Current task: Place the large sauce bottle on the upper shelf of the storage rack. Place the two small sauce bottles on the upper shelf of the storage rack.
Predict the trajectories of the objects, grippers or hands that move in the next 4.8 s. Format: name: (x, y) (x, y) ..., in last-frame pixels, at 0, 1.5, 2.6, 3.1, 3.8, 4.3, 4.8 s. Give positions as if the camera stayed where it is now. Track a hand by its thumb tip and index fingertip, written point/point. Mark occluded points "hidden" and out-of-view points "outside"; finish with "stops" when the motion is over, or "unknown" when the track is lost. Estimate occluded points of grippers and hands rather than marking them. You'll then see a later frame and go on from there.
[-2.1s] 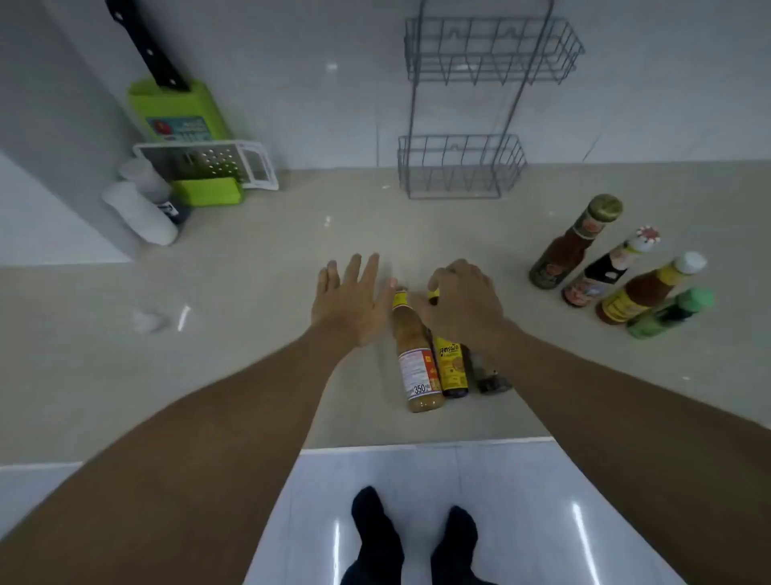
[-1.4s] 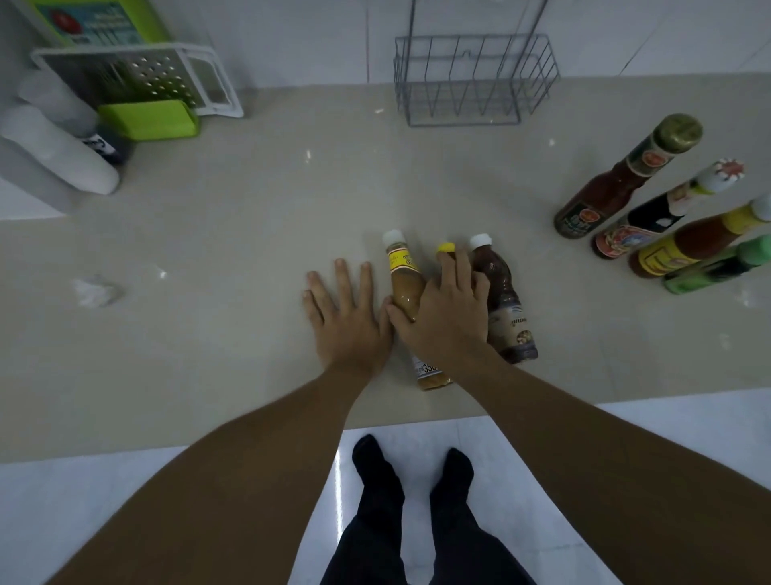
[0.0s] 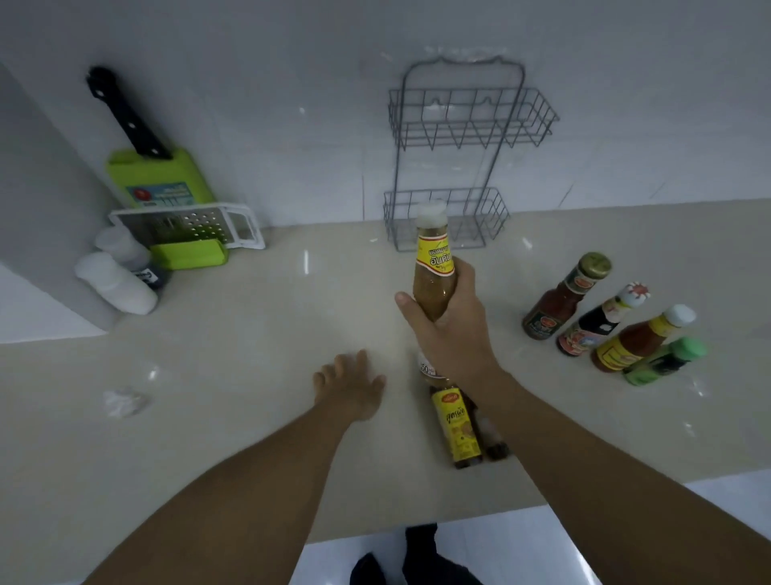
large tan sauce bottle with yellow neck label: (434, 289) (418, 65) (412, 69) (409, 70) (406, 81) stops
left hand: (382, 374)/(362, 350) (413, 149)/(393, 107) (414, 153)/(391, 106) (415, 154)/(391, 105) (413, 166)/(385, 134) (418, 313)/(405, 290) (426, 368)/(402, 337)
right hand: (399, 295)/(438, 259) (409, 82)/(425, 30) (403, 73)/(419, 51) (407, 76)/(419, 53) (421, 79)/(447, 58) (433, 303)/(444, 299) (427, 395)/(452, 355)

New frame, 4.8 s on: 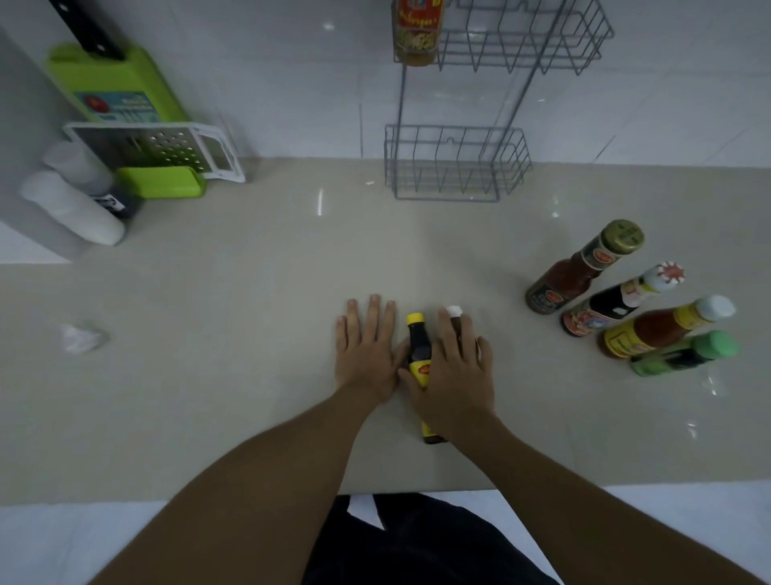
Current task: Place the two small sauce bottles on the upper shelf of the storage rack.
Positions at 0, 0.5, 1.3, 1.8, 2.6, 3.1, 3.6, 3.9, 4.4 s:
Maggi bottle with yellow cap: (420, 368) (417, 365) (464, 95) outside (461, 7) (456, 17) stops
dark brown plastic bottle with white cap: (457, 328) (457, 328) (457, 328) (457, 328) (457, 328) (457, 328) (457, 328) (488, 349) (483, 338)
left hand: (406, 337)/(386, 299) (394, 348)/(386, 297) (418, 89)/(380, 61) (434, 28)/(405, 1) (436, 39)/(406, 0) (441, 146)/(409, 104) (437, 319)/(427, 280) (442, 327)/(429, 293) (446, 330)/(430, 293)
right hand: (402, 367)/(438, 325) (400, 364)/(423, 351) (446, 73)/(473, 22) outside (461, 12)/outside (487, 68)/(498, 40) (440, 322)/(479, 310) (451, 346)/(482, 332) (470, 312)/(462, 314)

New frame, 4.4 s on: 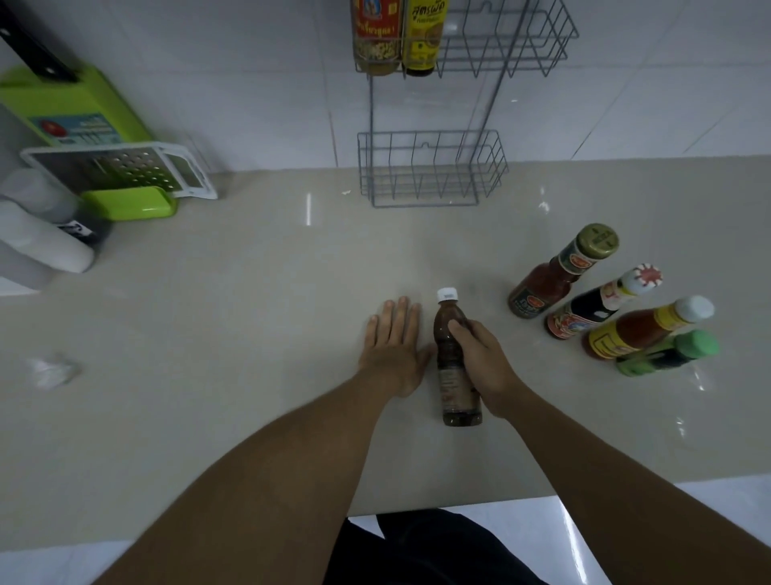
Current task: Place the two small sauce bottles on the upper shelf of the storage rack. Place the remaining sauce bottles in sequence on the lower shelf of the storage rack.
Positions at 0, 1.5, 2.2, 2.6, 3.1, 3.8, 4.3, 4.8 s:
dark brown plastic bottle with white cap: (455, 359) outside outside outside outside outside stops
left hand: (430, 341)/(412, 303) (404, 86)/(355, 6) (404, 86)/(355, 9) (407, 86)/(356, 8) (405, 87)/(354, 8) (405, 90)/(358, 9) (456, 168)/(411, 143) (579, 286)/(578, 254)
right hand: (452, 322)/(444, 324) outside outside outside outside outside (523, 14)/outside (556, 248)/(562, 218)

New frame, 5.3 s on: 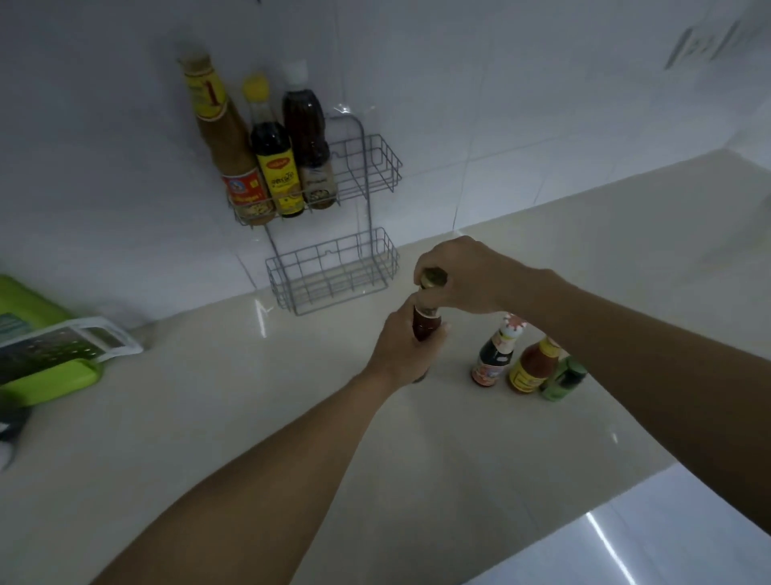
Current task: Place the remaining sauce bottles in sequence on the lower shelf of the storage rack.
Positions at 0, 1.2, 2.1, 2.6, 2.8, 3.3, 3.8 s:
red sauce bottle with gold cap: (425, 323) (320, 318) (294, 243) (278, 254) (273, 261) (275, 262) (277, 267)
left hand: (445, 325)/(440, 309) (337, 318)/(326, 312) (295, 307)/(263, 293) (292, 309)/(283, 290) (297, 307)/(286, 287) (299, 299)/(280, 288) (395, 326)/(384, 292)
right hand: (411, 295)/(423, 287) (292, 266)/(327, 275) (290, 251)/(290, 228) (271, 263)/(276, 243) (260, 258)/(265, 234) (261, 263)/(271, 244) (336, 246)/(348, 227)

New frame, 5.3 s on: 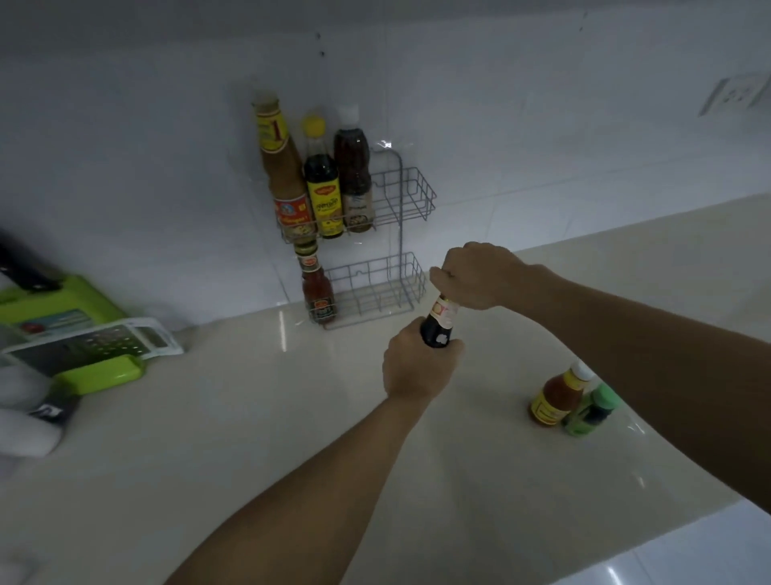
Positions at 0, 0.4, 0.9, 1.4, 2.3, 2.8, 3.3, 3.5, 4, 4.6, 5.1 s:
dark sauce bottle with red-and-white cap: (436, 330) (396, 333) (386, 339) (371, 318) (341, 278) stops
orange chili sauce bottle with yellow label: (560, 394) (560, 394) (560, 394) (560, 394) (560, 394) (560, 394) (560, 394) (560, 394) (560, 394) (557, 395) (503, 337)
left hand: (451, 344)/(434, 351) (414, 348)/(404, 350) (406, 351)/(396, 351) (390, 339)/(381, 309) (338, 320)/(320, 300) unknown
right hand: (427, 267)/(462, 283) (379, 274)/(413, 283) (369, 276)/(401, 294) (356, 312)/(361, 308) (326, 271)/(334, 259) (323, 273)/(340, 268) (332, 276)/(353, 255) (356, 270)/(373, 256) (513, 289)/(524, 290) (560, 351)/(578, 371) (499, 253)/(537, 284)

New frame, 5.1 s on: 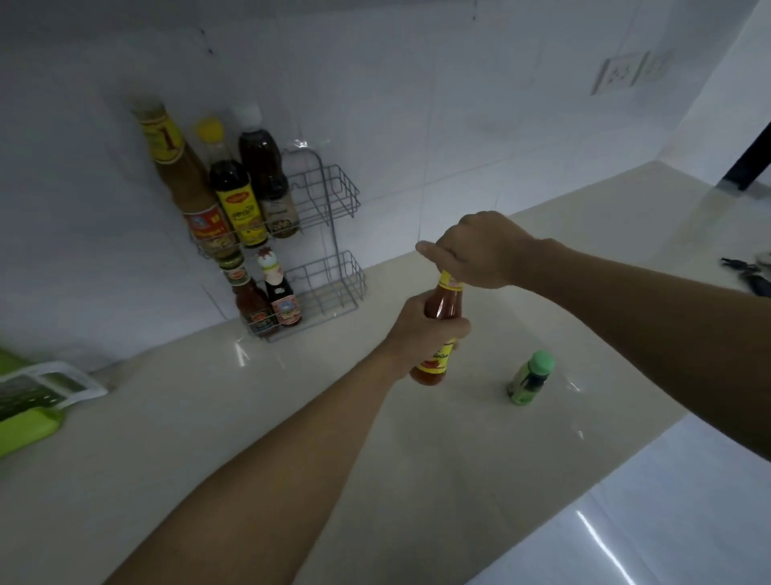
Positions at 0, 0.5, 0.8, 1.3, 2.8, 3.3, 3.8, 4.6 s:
orange chili sauce bottle with yellow label: (438, 323) (376, 313) (360, 326) (347, 327) (297, 276) (302, 281) stops
left hand: (465, 330)/(455, 322) (402, 314)/(389, 311) (384, 331)/(378, 321) (373, 334)/(361, 328) (287, 327)/(249, 318) (281, 335)/(255, 315) (292, 336)/(275, 329) (530, 397)/(519, 347)
right hand: (421, 243)/(462, 268) (359, 231)/(395, 255) (327, 250)/(379, 269) (326, 255)/(364, 277) (288, 278)/(291, 262) (291, 276)/(302, 273) (294, 276)/(311, 258) (509, 320)/(525, 309)

